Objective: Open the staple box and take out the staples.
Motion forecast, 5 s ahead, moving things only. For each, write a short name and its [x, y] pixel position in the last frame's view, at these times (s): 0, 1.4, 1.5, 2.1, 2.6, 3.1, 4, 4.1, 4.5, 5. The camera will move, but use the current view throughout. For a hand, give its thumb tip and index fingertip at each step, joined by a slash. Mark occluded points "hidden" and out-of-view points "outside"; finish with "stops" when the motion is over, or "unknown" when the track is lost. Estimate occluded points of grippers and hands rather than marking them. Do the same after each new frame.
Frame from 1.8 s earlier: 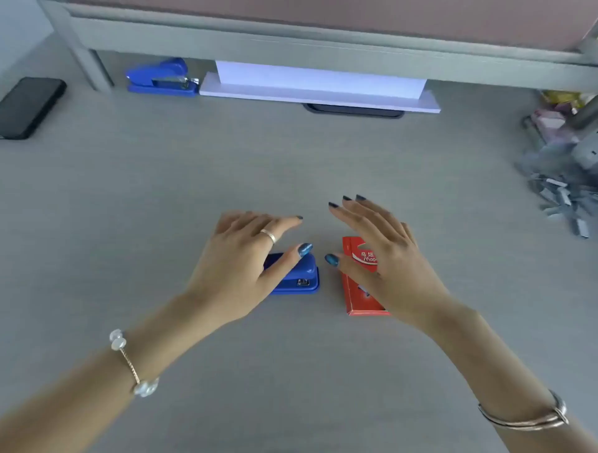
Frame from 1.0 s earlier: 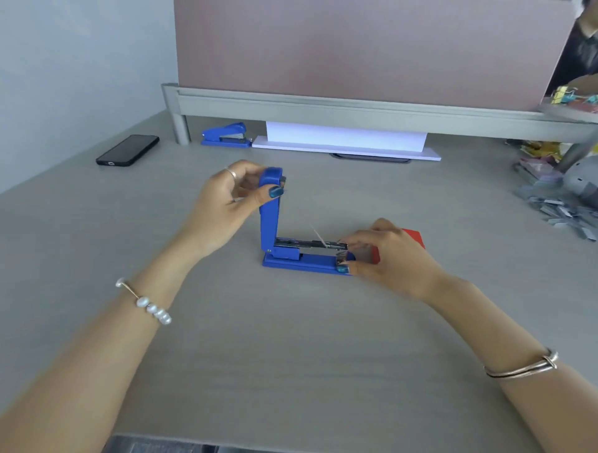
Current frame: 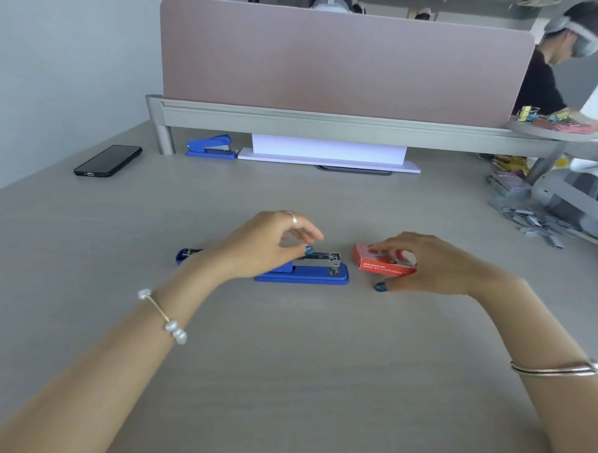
red staple box: [385, 260] [371, 256] [375, 257] [371, 250] [371, 249] [371, 251] [370, 250] [369, 250] [369, 254] [365, 256]
strip of silver staples: hidden hidden hidden hidden hidden hidden [347, 218] [335, 224] [346, 246] [344, 242]
left hand: [305, 247]/[323, 239] [354, 255]/[365, 246] [353, 251]/[365, 241] [339, 248]/[351, 257] [364, 272]/[352, 263] [346, 261]/[357, 257] [342, 217]/[345, 218] [337, 222]/[344, 223] [347, 251]/[363, 238] [356, 260]/[363, 236]
right hand: [377, 286]/[367, 245] [362, 264]/[360, 244] [365, 263]/[361, 242] [363, 267]/[361, 249] [366, 262]/[360, 243] [364, 268]/[361, 251] [366, 264]/[361, 245] [365, 266]/[359, 246] [364, 269]/[357, 250] [363, 269]/[356, 252]

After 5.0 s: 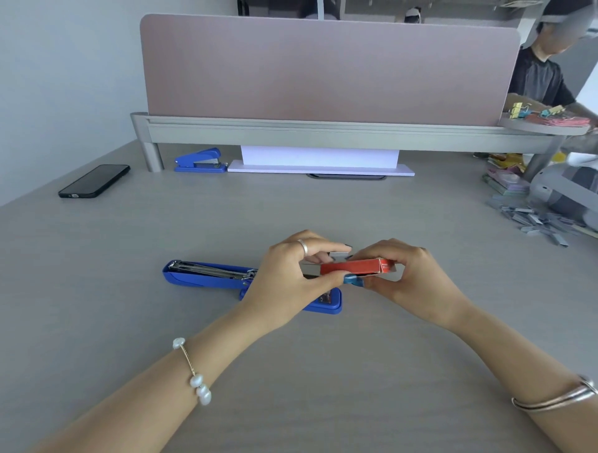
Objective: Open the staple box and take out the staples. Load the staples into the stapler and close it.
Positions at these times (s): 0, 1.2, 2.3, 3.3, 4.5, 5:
red staple box: [357, 268] [384, 280] [357, 275] stops
strip of silver staples: [334, 255] [329, 247] [293, 278] [293, 277] hidden hidden
left hand: [347, 274]/[353, 247] [324, 240]/[325, 239] [266, 270]/[275, 256] [253, 295]/[259, 260] [292, 283]/[306, 260] [291, 284]/[309, 267]
right hand: [356, 281]/[348, 264] [371, 291]/[358, 255] [329, 284]/[318, 281] [327, 286]/[310, 284] [347, 256]/[317, 246] [347, 277]/[314, 268]

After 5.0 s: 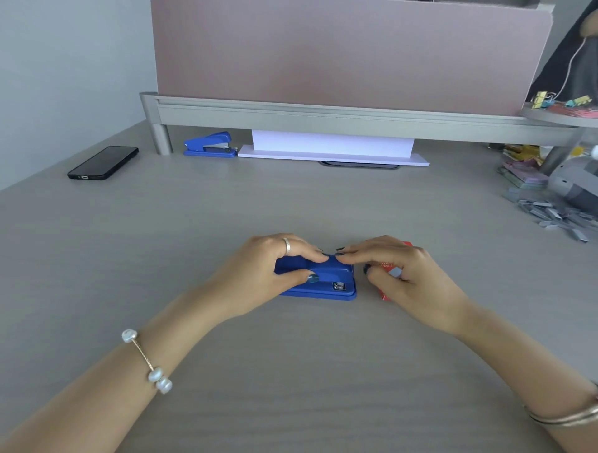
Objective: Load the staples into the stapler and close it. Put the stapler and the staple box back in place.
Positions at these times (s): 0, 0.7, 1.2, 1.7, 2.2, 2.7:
blue stapler: [310, 277] [308, 274] [313, 271] [315, 259] [313, 156] [306, 167]
red staple box: [400, 272] [393, 271] [395, 267] [392, 244] [377, 147] [363, 167]
left hand: [310, 273]/[330, 256] [301, 276]/[320, 248] [300, 272]/[324, 247] [304, 261]/[324, 235] [305, 162]/[315, 144] [299, 171]/[304, 159]
right hand: [369, 267]/[335, 257] [385, 306]/[368, 261] [381, 303]/[365, 262] [384, 289]/[370, 254] [363, 173]/[363, 154] [354, 184]/[356, 171]

